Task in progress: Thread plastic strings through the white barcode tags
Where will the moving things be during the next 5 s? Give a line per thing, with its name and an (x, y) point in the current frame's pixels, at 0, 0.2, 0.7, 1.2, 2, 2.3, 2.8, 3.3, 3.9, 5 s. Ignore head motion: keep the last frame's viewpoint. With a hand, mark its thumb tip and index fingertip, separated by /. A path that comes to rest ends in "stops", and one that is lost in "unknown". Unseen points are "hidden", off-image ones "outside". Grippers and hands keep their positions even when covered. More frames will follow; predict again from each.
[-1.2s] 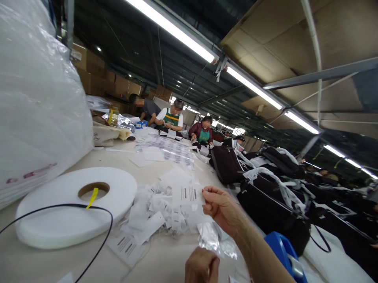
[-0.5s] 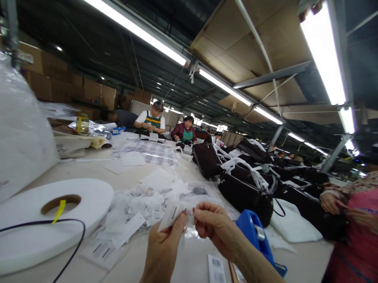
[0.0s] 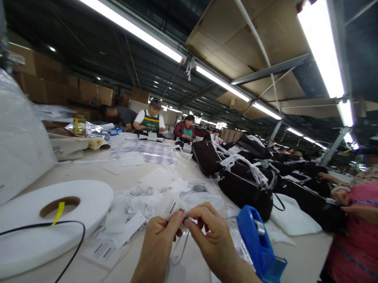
white barcode tags on a string: (172, 209) (174, 211) (173, 210) (178, 217) (190, 229) (192, 229) (186, 237) (195, 255) (197, 260) (192, 247)
left hand: (184, 210)/(184, 231) (186, 211)/(185, 233) (182, 210)/(178, 226) (184, 217)/(182, 221) (192, 245)/(202, 226) (193, 230)/(193, 237) (195, 234)/(194, 232) (195, 240)/(209, 227) (203, 230)/(211, 236) (193, 227)/(205, 220)
right hand: (190, 221)/(188, 225) (193, 220)/(193, 231) (205, 209)/(207, 218) (216, 200)/(217, 207) (217, 194)/(217, 201) (221, 192)/(221, 199) (209, 196)/(209, 200) (213, 186)/(213, 189) (211, 184)/(212, 189) (226, 196)/(227, 200)

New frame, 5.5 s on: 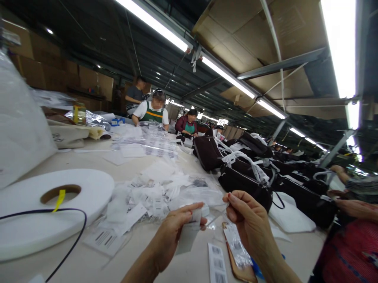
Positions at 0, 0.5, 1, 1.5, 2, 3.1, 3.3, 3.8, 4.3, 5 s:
white barcode tags on a string: (189, 232) (183, 231) (182, 224) (180, 227) (178, 222) (180, 226) (181, 228) (180, 230) (202, 247) (209, 265)
left hand: (192, 213)/(201, 205) (187, 219)/(199, 207) (182, 220)/(194, 214) (179, 217)/(192, 215) (175, 216)/(190, 209) (190, 242)/(193, 214) (191, 249)/(193, 213) (190, 246)/(191, 211) (203, 253)/(212, 236) (209, 249)/(229, 255)
right hand: (230, 195)/(230, 200) (226, 198)/(228, 204) (227, 200)/(227, 205) (230, 201)/(231, 206) (228, 207)/(229, 212) (243, 208)/(243, 213) (242, 209)/(243, 214) (245, 207)/(244, 212) (243, 191)/(244, 196) (229, 184)/(230, 190)

